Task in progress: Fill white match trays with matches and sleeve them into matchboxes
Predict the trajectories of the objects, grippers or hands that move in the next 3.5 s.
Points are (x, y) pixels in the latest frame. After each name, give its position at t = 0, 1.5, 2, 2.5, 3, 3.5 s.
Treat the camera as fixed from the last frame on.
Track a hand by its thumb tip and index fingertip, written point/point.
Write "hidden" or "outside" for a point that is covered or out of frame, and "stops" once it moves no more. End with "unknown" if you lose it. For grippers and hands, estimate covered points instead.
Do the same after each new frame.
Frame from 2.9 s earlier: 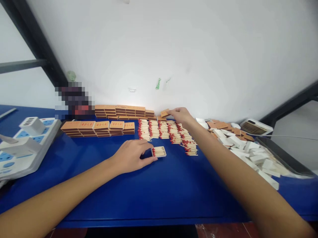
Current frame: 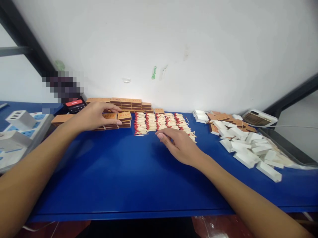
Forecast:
empty white match tray: (201, 117) (201, 117) (199, 117) (154, 151) (155, 152) (151, 150)
left hand: (123, 123)/(121, 112) (128, 122)/(125, 106) (145, 139)/(141, 138) (145, 144)/(148, 137) (152, 161)/(152, 149) (148, 155)/(150, 145)
right hand: (158, 134)/(159, 142) (199, 113)/(199, 117) (201, 116)/(202, 119) (166, 147)/(161, 153) (179, 131)/(176, 133) (176, 135)/(175, 138)

